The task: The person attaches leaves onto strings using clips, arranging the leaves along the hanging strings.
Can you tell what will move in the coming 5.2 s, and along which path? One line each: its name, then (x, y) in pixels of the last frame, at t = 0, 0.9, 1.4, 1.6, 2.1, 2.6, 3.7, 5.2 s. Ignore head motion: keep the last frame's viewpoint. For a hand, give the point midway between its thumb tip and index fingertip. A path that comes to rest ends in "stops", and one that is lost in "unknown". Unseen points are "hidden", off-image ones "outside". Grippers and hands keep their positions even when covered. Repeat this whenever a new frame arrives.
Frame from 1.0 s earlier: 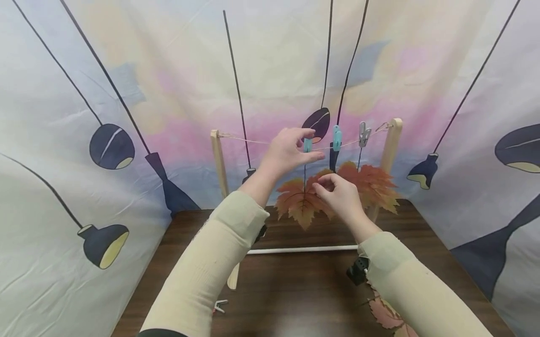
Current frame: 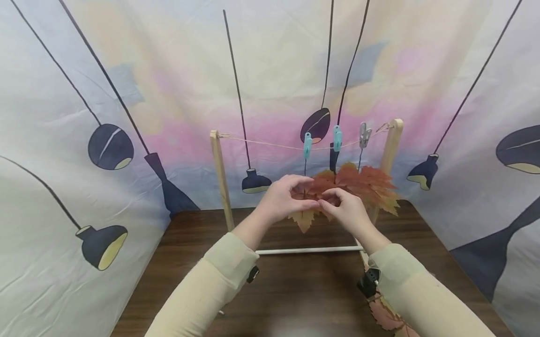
left hand: (310, 193) (287, 221) (269, 236) (261, 242) (247, 252) (238, 263) (223, 299) (221, 308)
right hand: (314, 200) (313, 224) (321, 237) (324, 241) (330, 253) (339, 262) (358, 289) (357, 305)

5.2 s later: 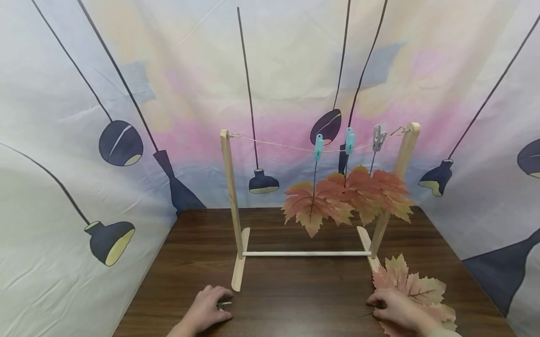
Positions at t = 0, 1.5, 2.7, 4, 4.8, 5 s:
gray plastic clip: (224, 304) (229, 287) (234, 274) (235, 271) stops
orange artificial maple leaf: (411, 290) (407, 300) (375, 313) (402, 300) (406, 300) (394, 304)
left hand: (225, 309) (229, 290) (233, 275) (234, 272) (234, 266) (233, 267)
right hand: (364, 312) (361, 301) (352, 261) (385, 259) (383, 256) (371, 266)

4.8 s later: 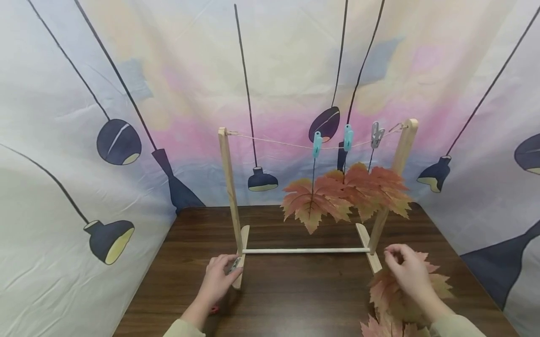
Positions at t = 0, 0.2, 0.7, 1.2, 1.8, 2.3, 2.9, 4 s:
gray plastic clip: (235, 265) (235, 265) (233, 263) (240, 247) (242, 222) (247, 206) (254, 185) (273, 155)
orange artificial maple leaf: (403, 294) (391, 297) (379, 283) (377, 276) (362, 263) (350, 258) (332, 249) (305, 219)
left hand: (233, 264) (233, 264) (229, 262) (236, 247) (237, 221) (242, 205) (246, 182) (266, 150)
right hand: (382, 253) (369, 262) (371, 255) (370, 246) (355, 228) (346, 223) (328, 211) (301, 185)

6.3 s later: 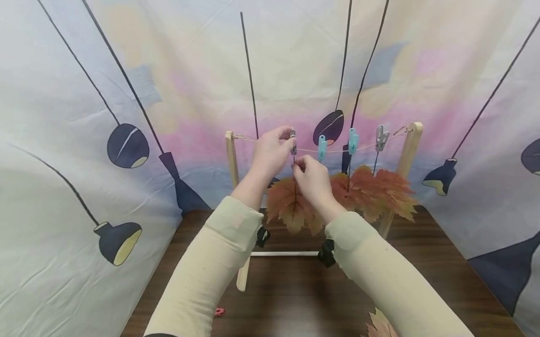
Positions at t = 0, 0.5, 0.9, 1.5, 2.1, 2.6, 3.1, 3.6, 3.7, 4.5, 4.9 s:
left hand: (289, 134) (290, 134) (285, 137) (274, 144) (280, 163) (281, 179) (276, 192) (274, 206) (272, 210) (265, 230) (263, 237)
right hand: (287, 165) (286, 167) (290, 174) (294, 181) (299, 193) (304, 198) (308, 210) (313, 227) (315, 228) (327, 240) (330, 248)

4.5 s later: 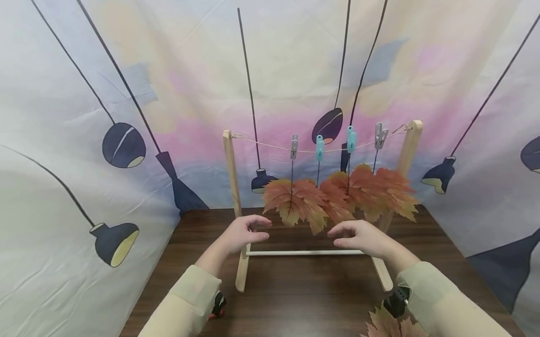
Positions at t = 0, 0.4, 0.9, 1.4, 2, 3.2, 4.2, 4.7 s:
red plastic clip: (213, 316) (213, 316) (213, 316) (213, 316) (213, 316) (214, 312) (222, 291) (224, 282)
orange artificial maple leaf: (392, 325) (392, 325) (392, 325) (392, 325) (392, 325) (392, 325) (393, 325) (410, 322)
left hand: (264, 230) (261, 237) (256, 249) (245, 264) (236, 281) (209, 312) (215, 295) (217, 285)
right hand: (326, 240) (329, 248) (340, 268) (354, 288) (357, 305) (374, 303) (369, 307) (361, 326)

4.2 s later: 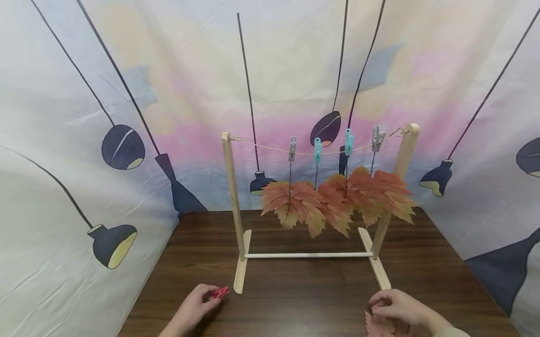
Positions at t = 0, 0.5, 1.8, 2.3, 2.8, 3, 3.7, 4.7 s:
red plastic clip: (220, 293) (222, 283) (220, 278) (222, 276) (220, 268) (217, 263) (211, 254) (217, 239)
orange artificial maple leaf: (389, 326) (403, 321) (400, 317) (398, 317) (387, 319) (379, 322) (370, 318) (359, 308)
left hand: (213, 298) (215, 287) (212, 278) (213, 274) (212, 265) (211, 260) (203, 247) (211, 235)
right hand: (367, 309) (359, 329) (347, 329) (347, 322) (338, 301) (337, 294) (335, 275) (326, 260)

